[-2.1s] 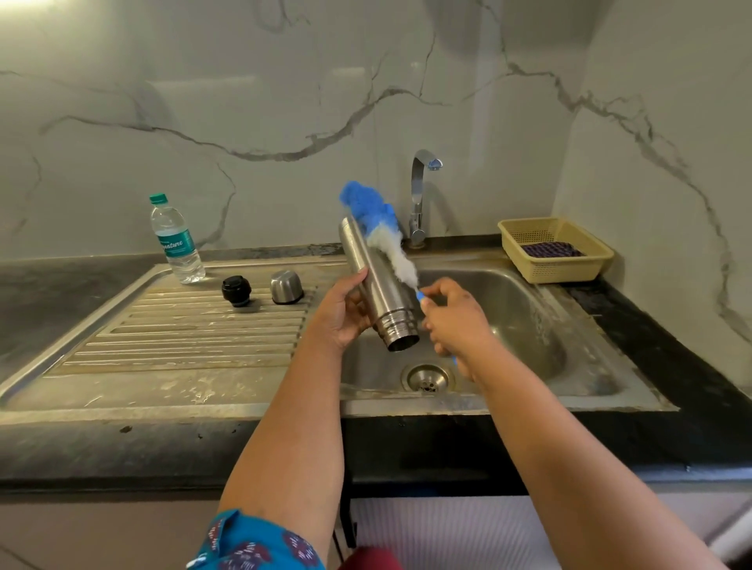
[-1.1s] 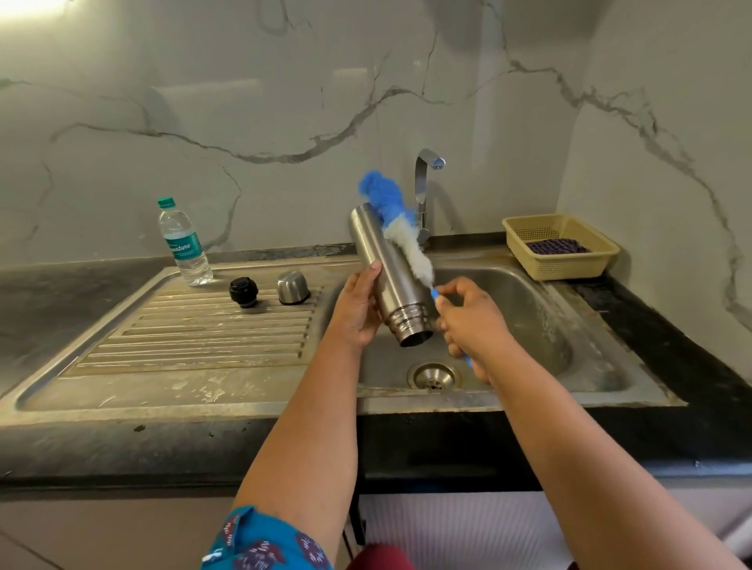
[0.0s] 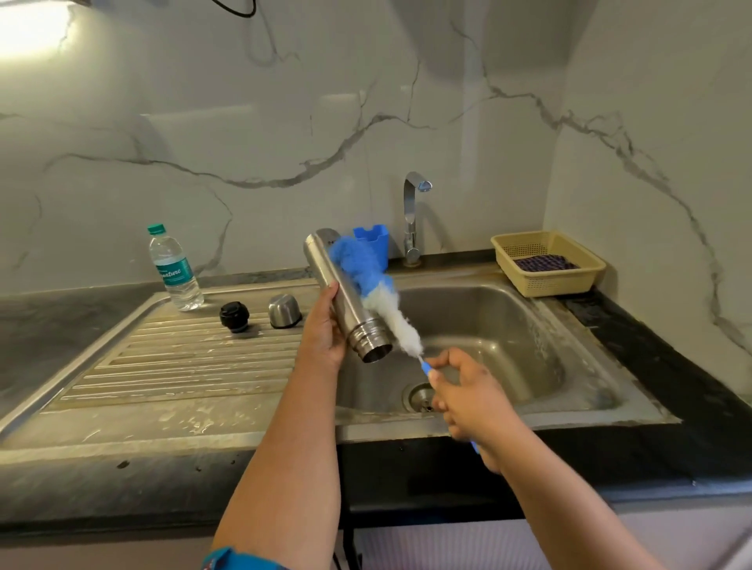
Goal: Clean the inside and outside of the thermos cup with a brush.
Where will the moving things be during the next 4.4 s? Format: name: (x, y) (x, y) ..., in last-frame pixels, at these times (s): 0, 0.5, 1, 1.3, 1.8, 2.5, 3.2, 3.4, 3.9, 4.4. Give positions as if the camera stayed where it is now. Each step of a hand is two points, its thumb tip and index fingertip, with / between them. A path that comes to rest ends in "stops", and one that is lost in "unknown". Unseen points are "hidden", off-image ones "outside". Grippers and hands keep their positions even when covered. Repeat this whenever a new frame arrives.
stainless steel thermos bottle: (347, 296) (353, 302) (351, 308) (375, 310) (371, 313) (372, 314) (371, 316) (365, 317) (364, 316) (232, 290)
blue and white bottle brush: (404, 333) (407, 335) (419, 345) (416, 286) (439, 297) (475, 305) (469, 305) (469, 319) (491, 293) (357, 290)
left hand: (345, 283)/(350, 285) (352, 282)/(363, 288) (351, 290)/(345, 292) (398, 329)/(365, 302) (392, 327)/(358, 303) (389, 340)/(358, 307) (389, 342)/(358, 311) (387, 338)/(353, 310) (391, 323)/(349, 294) (257, 301)/(227, 265)
right hand: (431, 371)/(422, 368) (435, 372)/(427, 368) (449, 378)/(438, 375) (453, 308)/(445, 306) (475, 319)/(468, 317) (511, 328)/(503, 317) (505, 329)/(496, 315) (504, 340)/(497, 327) (523, 323)/(517, 314) (378, 329)/(371, 323)

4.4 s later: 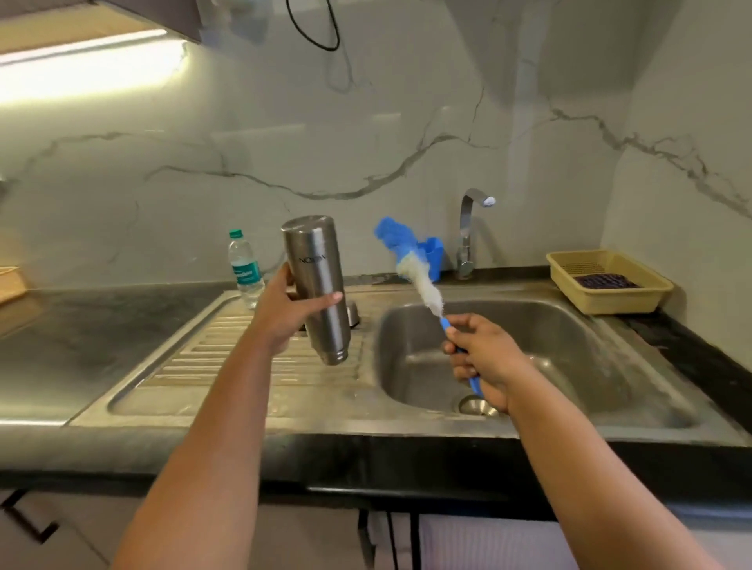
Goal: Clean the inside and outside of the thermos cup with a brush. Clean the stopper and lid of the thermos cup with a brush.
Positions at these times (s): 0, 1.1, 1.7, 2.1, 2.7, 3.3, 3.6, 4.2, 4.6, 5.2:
stainless steel thermos bottle: (318, 288) (228, 293) stops
blue and white bottle brush: (430, 294) (355, 296) (362, 296) (377, 291) (400, 286) (451, 235) (444, 242) (480, 321) stops
black thermos stopper: (300, 315) (300, 315) (300, 315) (301, 313) (299, 292) (404, 301) (409, 304) (402, 303) (392, 307) (394, 305)
left hand: (340, 299)/(313, 266) (238, 299)/(219, 280) (233, 311)/(193, 298) (299, 316)/(290, 301) (312, 286)/(289, 289) (403, 293)/(401, 303) (406, 297)/(403, 304) (403, 294)/(404, 299) (401, 298)/(391, 302) (414, 305)/(394, 298)
right hand: (449, 331)/(442, 326) (365, 324)/(362, 316) (371, 324)/(370, 315) (384, 319)/(384, 311) (412, 315)/(416, 301) (464, 253)/(469, 242) (450, 248)/(463, 240) (509, 338)/(492, 332) (508, 339)/(493, 329) (511, 331)/(495, 325)

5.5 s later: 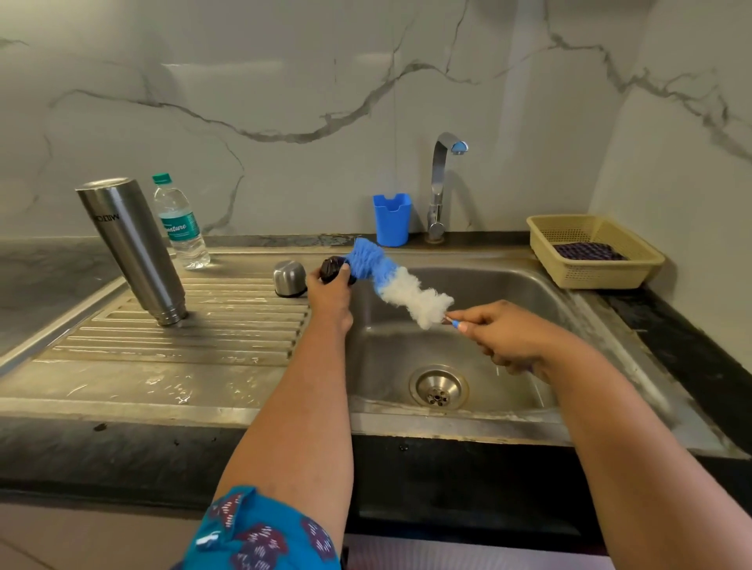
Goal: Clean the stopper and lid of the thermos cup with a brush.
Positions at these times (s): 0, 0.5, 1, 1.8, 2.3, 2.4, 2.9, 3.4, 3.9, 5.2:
blue and white bottle brush: (429, 307) (443, 291) (438, 295) (440, 294) (443, 300) (440, 297) (449, 287) (447, 294) (446, 278) (446, 278)
black thermos stopper: (336, 270) (376, 266) (346, 267) (354, 265) (354, 275) (355, 276) (373, 263) (356, 268) (369, 263) (363, 247)
left hand: (358, 269)/(339, 264) (386, 275)/(370, 261) (363, 269)/(340, 258) (371, 260)/(355, 253) (364, 272)/(349, 265) (361, 267)/(350, 265) (384, 274)/(364, 258) (371, 269)/(354, 257) (383, 265)/(362, 253) (352, 251)/(364, 250)
right hand: (459, 318)/(442, 308) (470, 307)/(454, 295) (468, 309)/(452, 298) (470, 310)/(454, 298) (474, 312)/(457, 302) (472, 309)/(456, 299) (477, 306)/(462, 294) (477, 307)/(462, 296) (474, 297)/(462, 281) (479, 300)/(459, 297)

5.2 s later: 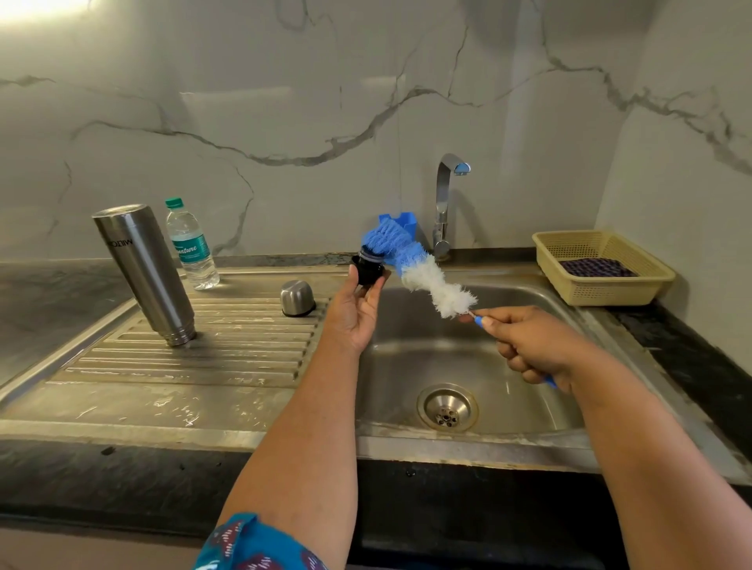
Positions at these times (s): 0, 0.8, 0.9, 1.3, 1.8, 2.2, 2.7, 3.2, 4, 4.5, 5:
blue and white bottle brush: (451, 299) (455, 298) (453, 295) (457, 299) (445, 316) (460, 300) (440, 315) (451, 304) (456, 296) (461, 294) (443, 318)
black thermos stopper: (369, 267) (375, 273) (369, 269) (374, 264) (363, 276) (349, 289) (344, 287) (371, 277) (371, 272) (379, 275) (357, 279)
left hand: (358, 271)/(370, 270) (357, 270)/(375, 276) (354, 269)/(372, 273) (364, 268)/(378, 270) (374, 276)/(352, 273) (359, 283)/(341, 288) (353, 281)/(339, 287) (380, 284)/(364, 273) (380, 279)/(356, 261) (365, 274)/(374, 275) (356, 277)/(345, 282)
right hand: (485, 320)/(465, 317) (487, 313)/(467, 314) (486, 314)/(465, 314) (486, 314)/(468, 313) (476, 327)/(457, 330) (485, 317)/(474, 309) (468, 334)/(456, 319) (479, 324)/(467, 310) (483, 319)/(471, 305) (490, 311)/(477, 301) (476, 332)/(459, 332)

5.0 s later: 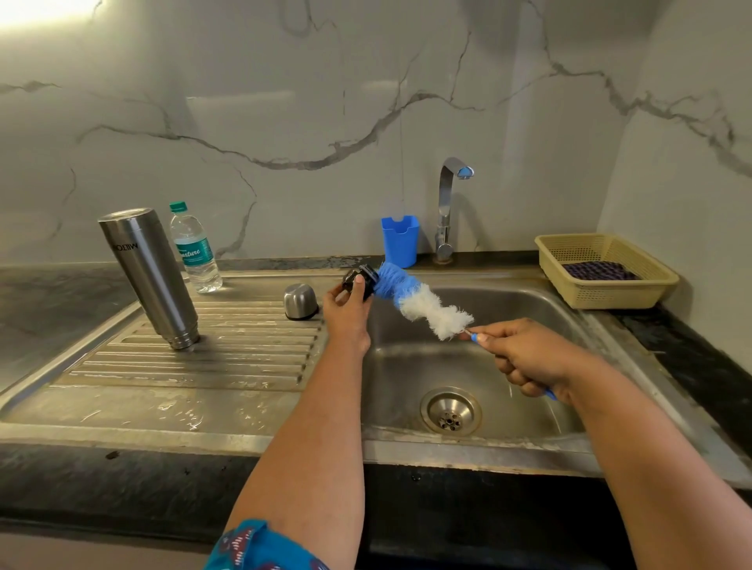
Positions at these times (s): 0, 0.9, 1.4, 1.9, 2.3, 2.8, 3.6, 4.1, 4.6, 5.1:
blue and white bottle brush: (448, 321) (457, 311) (471, 310) (476, 306) (474, 306) (473, 305) (456, 320) (458, 332) (466, 305) (462, 317)
black thermos stopper: (361, 282) (372, 296) (373, 298) (379, 305) (381, 294) (377, 294) (373, 293) (366, 298) (387, 291) (383, 288)
left hand: (360, 280)/(348, 285) (392, 299)/(369, 285) (390, 297)/(363, 290) (387, 287)/(380, 289) (382, 276)/(385, 283) (379, 270)/(378, 280) (385, 305)/(366, 284) (379, 309)/(363, 289) (393, 293)/(378, 288) (379, 287)/(380, 284)
right hand: (480, 335)/(464, 336) (484, 329)/(472, 316) (503, 324)/(490, 313) (502, 319)/(493, 309) (502, 319)/(493, 308) (500, 316)/(491, 306) (485, 336)/(469, 328) (491, 341)/(473, 334) (495, 321)/(481, 314) (494, 332)/(482, 330)

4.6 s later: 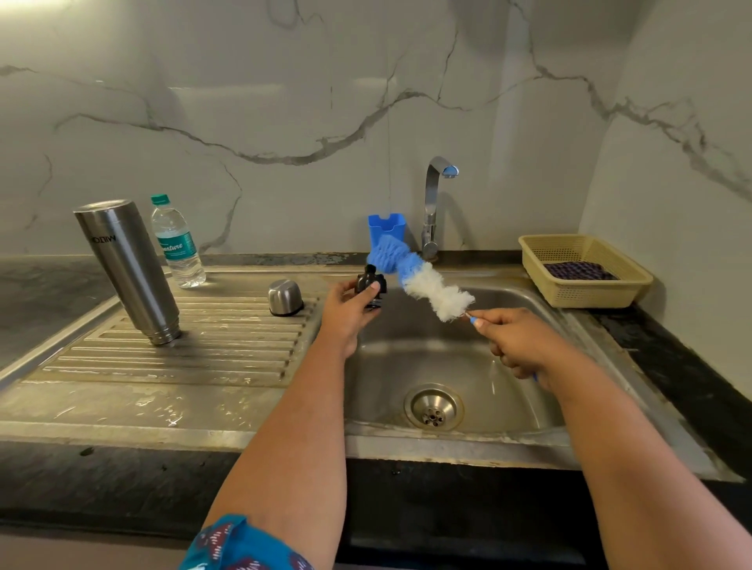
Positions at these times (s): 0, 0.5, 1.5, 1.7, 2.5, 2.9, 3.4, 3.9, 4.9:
blue and white bottle brush: (449, 302) (444, 314) (451, 317) (444, 319) (455, 334) (457, 330) (461, 313) (444, 326) (324, 291)
black thermos stopper: (371, 288) (368, 285) (351, 289) (347, 290) (355, 298) (355, 301) (361, 296) (362, 306) (198, 328)
left hand: (377, 290)/(362, 285) (364, 283)/(365, 281) (363, 293)/(346, 279) (363, 293)/(344, 278) (370, 307)/(351, 287) (377, 309)/(357, 289) (377, 299)/(364, 283) (366, 299)/(364, 294) (212, 348)/(194, 318)
right hand: (476, 318)/(463, 311) (474, 329)/(463, 327) (483, 332)/(466, 324) (480, 333)/(462, 325) (486, 342)/(471, 346) (487, 342)/(472, 335) (481, 327)/(476, 320) (466, 335)/(462, 329) (327, 318)/(324, 311)

